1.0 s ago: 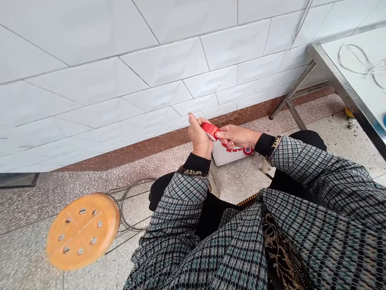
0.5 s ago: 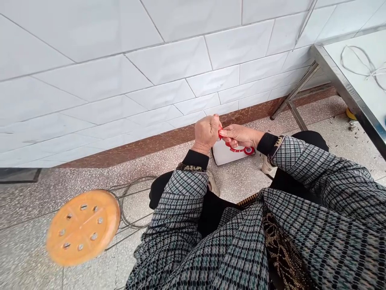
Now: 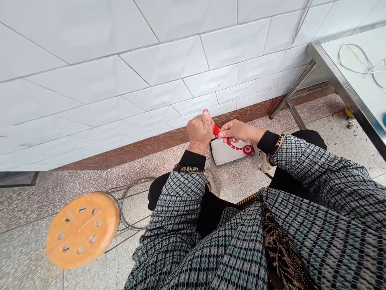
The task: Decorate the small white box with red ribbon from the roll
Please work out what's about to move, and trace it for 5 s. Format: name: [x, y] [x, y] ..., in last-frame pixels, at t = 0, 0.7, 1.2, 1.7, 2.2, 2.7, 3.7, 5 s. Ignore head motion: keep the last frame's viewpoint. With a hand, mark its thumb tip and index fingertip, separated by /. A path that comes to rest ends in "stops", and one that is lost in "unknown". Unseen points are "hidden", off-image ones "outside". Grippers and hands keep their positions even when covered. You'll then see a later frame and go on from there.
left hand: [206, 110]/[212, 127] [188, 107]/[208, 125] [184, 108]/[201, 125] [183, 109]/[201, 125] unknown

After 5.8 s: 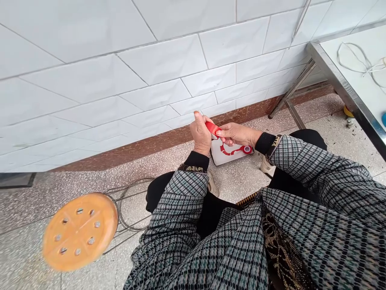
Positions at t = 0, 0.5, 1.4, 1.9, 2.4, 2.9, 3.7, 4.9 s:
left hand: [194, 110]/[210, 126] [183, 107]/[204, 124] [185, 114]/[204, 129] [201, 112]/[213, 128] [187, 110]/[207, 127] [182, 112]/[203, 125] [185, 116]/[202, 126] [199, 110]/[208, 126]
right hand: [210, 135]/[219, 137] [216, 135]/[220, 137] [209, 134]/[220, 138] [211, 134]/[222, 137] [215, 134]/[216, 137] [210, 133]/[216, 136] [209, 132]/[220, 137] [218, 128]/[222, 133]

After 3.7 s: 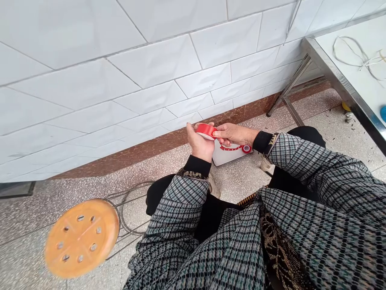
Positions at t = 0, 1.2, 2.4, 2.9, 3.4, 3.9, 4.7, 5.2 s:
left hand: [181, 118]/[199, 127] [195, 111]/[205, 127] [180, 112]/[203, 127] [173, 112]/[200, 126] [176, 111]/[198, 126] [181, 117]/[196, 128] [198, 112]/[209, 129] [180, 111]/[202, 127]
right hand: [206, 133]/[218, 138] [215, 128]/[220, 133] [209, 134]/[217, 136] [210, 136]/[217, 137] [210, 136]/[210, 137] [205, 135]/[215, 139] [213, 135]/[219, 137] [209, 134]/[218, 137]

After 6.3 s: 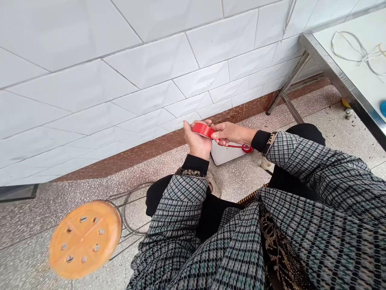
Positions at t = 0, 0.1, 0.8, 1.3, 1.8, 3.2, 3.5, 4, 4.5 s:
red ribbon roll with white core: [203, 130] [203, 130] [207, 126] [208, 126] [202, 124] [206, 123] [202, 126] [196, 123] [196, 123]
left hand: [181, 112]/[196, 128] [183, 114]/[197, 129] [185, 110]/[198, 118] [194, 112]/[204, 121] [180, 111]/[200, 117] [195, 106]/[207, 120] [193, 108]/[203, 126] [176, 104]/[198, 123] [164, 103]/[193, 120]
right hand: [207, 136]/[212, 137] [207, 137]/[214, 137] [212, 132]/[217, 134] [208, 132]/[217, 135] [208, 130]/[216, 134] [205, 127]/[212, 131] [203, 134]/[208, 135] [205, 131]/[213, 134] [205, 129]/[212, 132]

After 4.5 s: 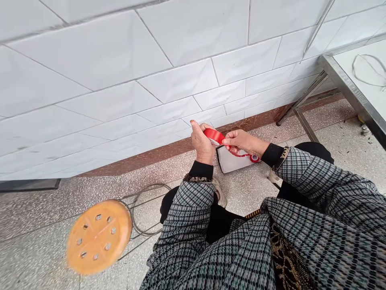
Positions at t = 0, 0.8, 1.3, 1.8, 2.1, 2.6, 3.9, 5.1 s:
left hand: [187, 118]/[210, 133] [197, 130]/[210, 134] [200, 120]/[216, 132] [195, 118]/[211, 132] [191, 120]/[208, 133] [191, 124]/[207, 133] [199, 128]/[212, 132] [191, 119]/[209, 132]

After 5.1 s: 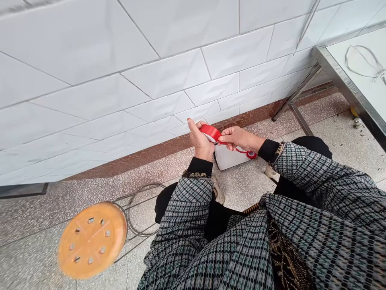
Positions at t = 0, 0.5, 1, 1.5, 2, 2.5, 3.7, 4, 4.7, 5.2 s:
left hand: [183, 116]/[202, 128] [186, 118]/[206, 133] [196, 123]/[212, 129] [199, 116]/[216, 124] [190, 119]/[209, 117] [186, 117]/[205, 116] [186, 125]/[203, 117] [190, 125]/[207, 119] [194, 113]/[212, 126] [188, 113]/[207, 125]
right hand: [215, 139]/[221, 142] [216, 141]/[219, 139] [217, 140]/[220, 139] [218, 135]/[225, 136] [215, 136]/[221, 138] [215, 130]/[217, 131] [213, 132]/[220, 139] [214, 131]/[226, 140] [223, 135]/[228, 139] [222, 134]/[227, 136]

